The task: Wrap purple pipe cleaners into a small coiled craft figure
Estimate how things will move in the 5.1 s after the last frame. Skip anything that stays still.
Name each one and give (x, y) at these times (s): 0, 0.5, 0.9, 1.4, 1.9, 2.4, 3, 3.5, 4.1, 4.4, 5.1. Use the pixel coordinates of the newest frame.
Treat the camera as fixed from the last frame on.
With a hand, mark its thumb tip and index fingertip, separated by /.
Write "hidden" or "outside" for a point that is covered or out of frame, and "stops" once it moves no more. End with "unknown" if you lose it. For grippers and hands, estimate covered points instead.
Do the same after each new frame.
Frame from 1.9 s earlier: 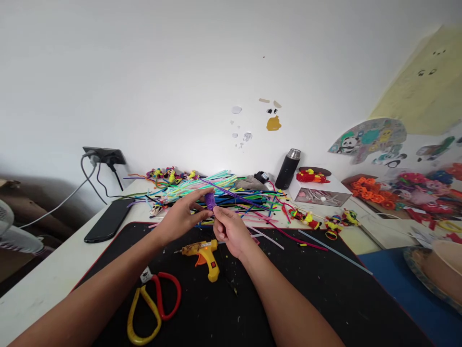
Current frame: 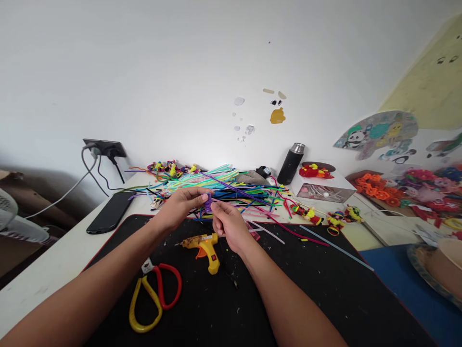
right hand: (210, 203)/(210, 210) (214, 199)/(213, 212) (216, 197)/(215, 215) (216, 197)/(210, 218) (213, 199)/(211, 220) (210, 201)/(213, 221) (207, 204)/(207, 219) (214, 198)/(208, 220) (212, 200)/(209, 218) stops

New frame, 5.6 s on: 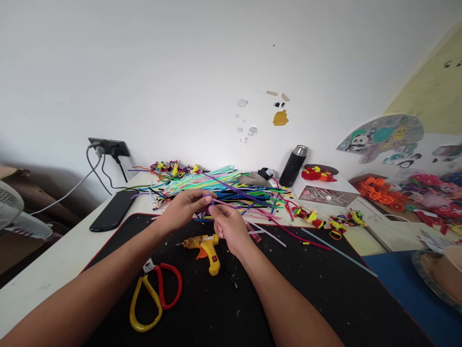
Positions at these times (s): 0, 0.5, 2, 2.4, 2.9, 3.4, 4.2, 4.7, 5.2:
left hand: (216, 198)/(216, 203) (216, 203)/(217, 187) (217, 210)/(219, 191) (216, 210)/(219, 191) (221, 214)/(222, 194) (216, 203)/(220, 198) (214, 200)/(211, 196) (220, 210)/(215, 201) (223, 212)/(218, 198)
right hand: (209, 205)/(209, 213) (214, 201)/(214, 212) (219, 197)/(216, 214) (218, 199)/(216, 216) (220, 197)/(220, 216) (221, 196)/(216, 214) (223, 196)/(217, 214) (227, 194)/(221, 211) (224, 193)/(222, 211)

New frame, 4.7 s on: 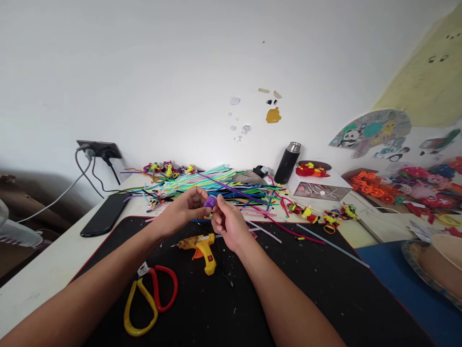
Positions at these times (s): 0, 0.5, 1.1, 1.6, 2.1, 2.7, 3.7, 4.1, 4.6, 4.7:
left hand: (214, 210)/(209, 200) (216, 211)/(212, 197) (211, 204)/(216, 197) (208, 200)/(209, 199) (207, 209)/(212, 190) (210, 210)/(210, 193) (206, 206)/(207, 190) stops
right hand: (220, 193)/(215, 211) (218, 192)/(216, 210) (216, 194)/(214, 211) (214, 196)/(212, 212) (209, 198)/(210, 215) (215, 195)/(211, 214) (209, 201)/(210, 215) (207, 202)/(209, 215) stops

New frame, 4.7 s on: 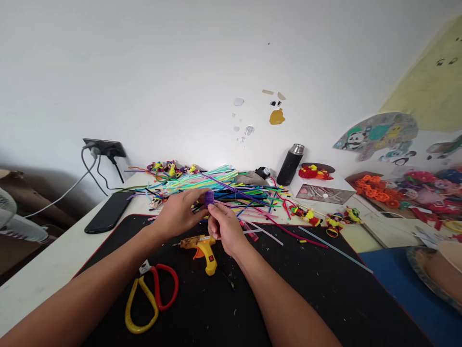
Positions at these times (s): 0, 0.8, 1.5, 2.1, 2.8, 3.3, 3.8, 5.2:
purple pipe cleaner coil: (209, 198) (212, 197) (204, 202) (201, 205) (195, 209) (194, 211) (194, 211) (209, 201)
black smartphone: (110, 212) (110, 212) (106, 214) (96, 219) (121, 207) (116, 212) stops
left hand: (206, 206)/(211, 190) (165, 172)/(158, 160) (132, 207)/(112, 205) (119, 211)/(97, 210) (142, 204)/(125, 200) (103, 206)/(107, 212) (126, 193)/(127, 196) (208, 209)/(216, 192)
right hand: (208, 204)/(209, 215) (215, 196)/(204, 208) (204, 204)/(196, 215) (201, 207)/(194, 218) (195, 212)/(190, 223) (193, 213)/(189, 225) (194, 214)/(190, 225) (207, 202)/(212, 214)

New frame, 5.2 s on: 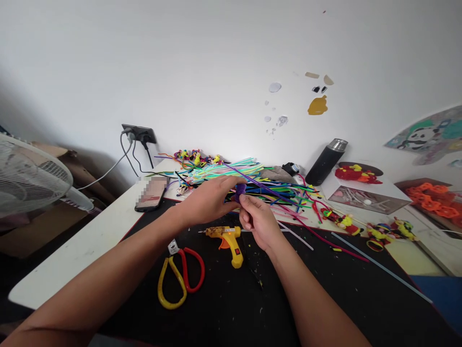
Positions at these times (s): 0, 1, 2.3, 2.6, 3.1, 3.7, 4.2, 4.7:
right hand: (239, 194)/(242, 207) (240, 194)/(236, 202) (239, 195)/(237, 200) stops

